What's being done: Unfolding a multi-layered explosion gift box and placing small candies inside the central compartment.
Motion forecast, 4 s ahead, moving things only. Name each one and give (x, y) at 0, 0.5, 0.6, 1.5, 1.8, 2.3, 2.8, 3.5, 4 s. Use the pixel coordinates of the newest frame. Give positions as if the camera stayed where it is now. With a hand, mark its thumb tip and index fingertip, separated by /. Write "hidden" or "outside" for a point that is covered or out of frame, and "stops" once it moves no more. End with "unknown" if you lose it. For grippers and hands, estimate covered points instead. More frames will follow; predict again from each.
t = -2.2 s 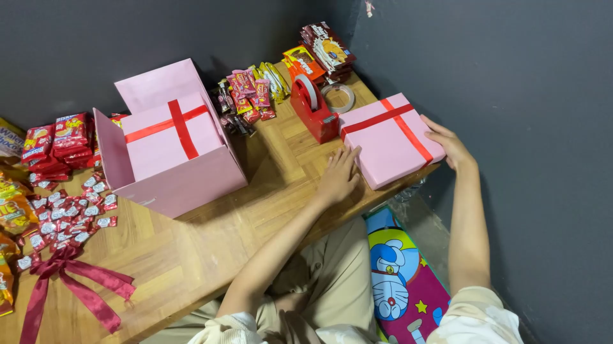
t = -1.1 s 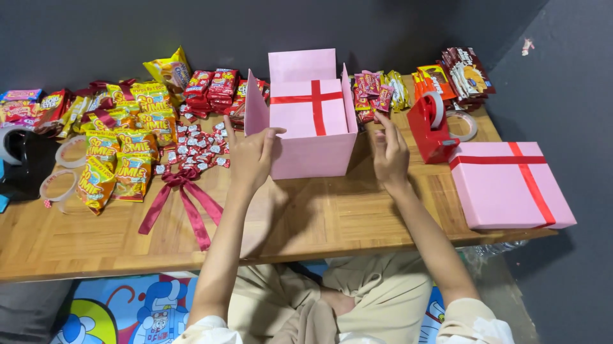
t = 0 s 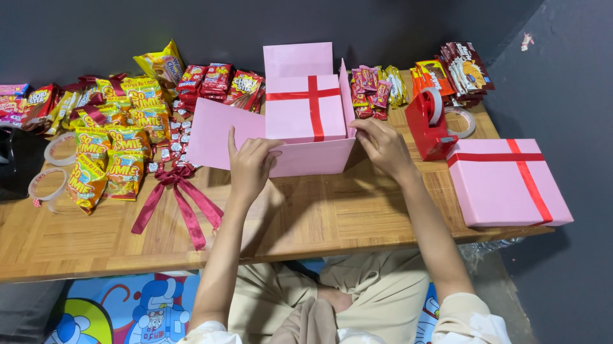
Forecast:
pink layered explosion gift box: (304, 132) (304, 133) (303, 133) (302, 133) (302, 132) (304, 137) (305, 153) (309, 160) (307, 155)
left hand: (280, 151)/(281, 143) (280, 150)/(281, 142) (280, 151)/(281, 143) (278, 147)/(278, 139) (278, 147)/(278, 138) (279, 153)/(281, 145) (280, 205)/(286, 202) (288, 257)/(298, 251) (373, 189)/(379, 155)
right hand: (359, 135)/(352, 127) (356, 136)/(355, 140) (356, 139)/(355, 143) (360, 152)/(361, 153) (399, 159)/(401, 155) (434, 156)/(439, 157) (422, 148)/(426, 147) (400, 144)/(398, 127) (412, 151)/(430, 122)

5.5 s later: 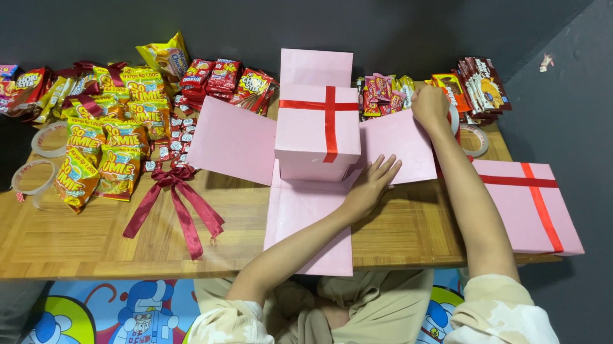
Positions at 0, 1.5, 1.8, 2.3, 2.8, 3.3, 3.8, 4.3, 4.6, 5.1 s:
pink layered explosion gift box: (316, 164) (317, 177) (317, 191) (318, 193) (314, 185) (313, 181) stops
medium pink lid with red ribbon: (318, 122) (318, 122) (318, 122) (318, 122) (318, 122) (318, 122) (306, 147) (322, 138) (406, 143) (581, 207)
left hand: (396, 189)/(402, 162) (300, 173)/(279, 146) (298, 197)/(280, 170) (298, 202)/(279, 175) (297, 190)/(278, 164) (295, 181)/(276, 153) (253, 163)/(264, 142) (274, 149)/(272, 124) (338, 162)/(350, 134) (505, 213)/(515, 190)
right hand: (416, 100)/(412, 102) (380, 185)/(368, 173) (391, 207)/(374, 191) (385, 218)/(373, 195) (375, 206)/(369, 183) (363, 184)/(367, 169) (379, 152)/(374, 136) (369, 153)/(381, 123) (469, 157)/(472, 125) outside

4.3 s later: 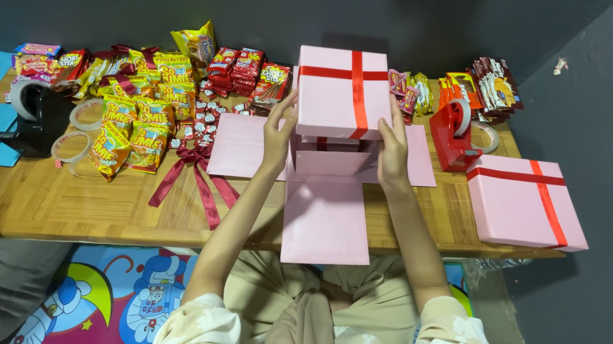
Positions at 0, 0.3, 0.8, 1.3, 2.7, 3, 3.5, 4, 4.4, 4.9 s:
pink layered explosion gift box: (329, 161) (329, 161) (329, 161) (329, 161) (330, 154) (332, 152) (332, 154) (334, 152) (334, 153) (336, 145)
medium pink lid with red ribbon: (344, 92) (421, 94) (576, 171) (547, 183) (545, 188) stops
small pink lid with red ribbon: (330, 143) (330, 143) (330, 143) (330, 143) (330, 143) (330, 143) (330, 143) (330, 143) (330, 143) (339, 114)
left hand: (298, 110)/(297, 90) (354, 118)/(366, 96) (499, 180)/(509, 162) (477, 201)/(504, 185) (304, 137)/(300, 119) (305, 136)/(307, 123) (304, 137)/(309, 124) (304, 136)/(309, 124) (305, 138)/(310, 124) (303, 134)/(310, 113)
right hand: (380, 119)/(392, 94) (468, 121)/(472, 95) outside (569, 202)/(578, 192) (410, 163)/(405, 160) (404, 146)/(403, 144) (368, 120)/(372, 116) (376, 114)/(363, 107) (361, 102)/(356, 98) (378, 126)/(368, 108)

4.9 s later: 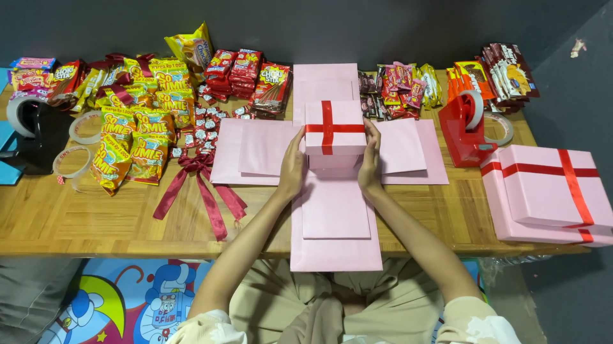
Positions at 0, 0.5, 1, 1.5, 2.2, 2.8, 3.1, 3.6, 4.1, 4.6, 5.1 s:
pink layered explosion gift box: (333, 161) (333, 161) (333, 161) (333, 161) (333, 161) (333, 155) (327, 152) (327, 151) (326, 153) (327, 151) (323, 149)
small pink lid with red ribbon: (335, 127) (341, 124) (460, 151) (590, 185) (561, 181) stops
tiny plain pink lid: hidden hidden (329, 139) (329, 139) (329, 139) (329, 139) (329, 139) (329, 139) (327, 140) (351, 108) (426, 113)
left hand: (297, 152)/(305, 128) (292, 146)/(306, 121) (412, 163)/(432, 139) (528, 202)/(550, 179) (505, 169)/(528, 144) (321, 135)/(323, 110) (317, 179)/(306, 134) (314, 193)/(306, 143) stops
right hand: (375, 141)/(365, 120) (364, 157)/(369, 128) (492, 196)/(498, 170) outside (568, 191)/(576, 174) (374, 149)/(366, 142) (362, 152)/(353, 142) (350, 138)/(339, 126) (332, 147)/(326, 127) (343, 129)/(362, 89) (420, 142)/(430, 90)

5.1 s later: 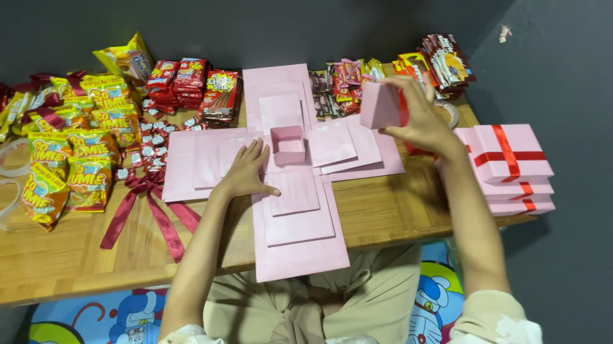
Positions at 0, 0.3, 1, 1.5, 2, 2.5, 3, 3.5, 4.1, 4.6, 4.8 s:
pink layered explosion gift box: (288, 151) (289, 149) (288, 148) (288, 149) (294, 149) (290, 149) (294, 147) (294, 147) (297, 147) stops
tiny plain pink lid: (380, 105) (497, 109) (518, 143) (523, 141) stops
handful of red-and-white candies: (155, 148) (155, 148) (155, 148) (155, 148) (155, 148) (155, 148) (155, 148) (155, 148) (178, 133) (155, 106) (123, 85)
left hand: (281, 195)/(269, 147) (277, 195)/(270, 145) (279, 194)/(271, 144) (282, 192)/(269, 144) (283, 183)/(277, 144) (137, 145)/(145, 123) (111, 147)/(105, 132) (227, 138)/(204, 118) (208, 128)/(192, 118) (168, 102)/(158, 103) (130, 80)/(124, 80)
right hand: (380, 134)/(381, 81) (509, 140)/(497, 90) (533, 173)/(511, 123) (408, 141)/(397, 113) (320, 136)/(321, 114) (227, 208)/(199, 186) (216, 182)/(193, 188) (244, 169)/(253, 153) (242, 168)/(251, 145) (237, 171)/(239, 147) (226, 180)/(226, 154)

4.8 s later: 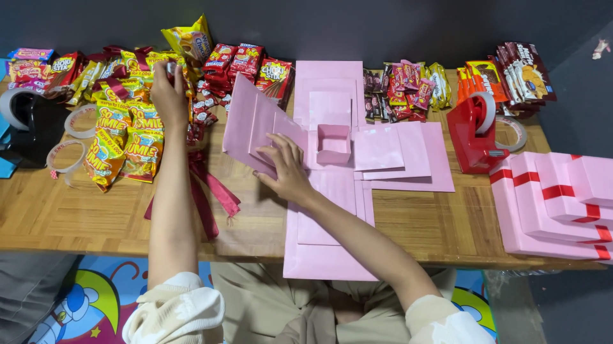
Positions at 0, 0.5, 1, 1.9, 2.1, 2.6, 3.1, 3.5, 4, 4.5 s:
handful of red-and-white candies: (171, 70) (155, 64) (160, 73) (286, 133) (290, 136) (297, 143) (293, 139) (298, 141) (295, 140) (299, 146)
small red-and-white candy: hidden hidden hidden hidden hidden (337, 124) (322, 139) hidden hidden hidden
left hand: (179, 66)/(173, 65) (157, 57)/(160, 62) (162, 59)/(155, 61) (298, 129)/(295, 129) (301, 131)/(297, 139) (287, 127)/(290, 128) (276, 117)/(288, 116) (297, 127)/(295, 125) (300, 132)/(295, 121) (307, 132)/(309, 131)
right hand: (254, 174)/(258, 148) (255, 187)/(247, 164) (257, 188)/(246, 167) (295, 131)/(291, 123) (296, 131)/(289, 126) (343, 124)/(340, 123) (323, 145)/(321, 149) (308, 133)/(304, 125) (307, 135)/(300, 129) (314, 125)/(312, 126)

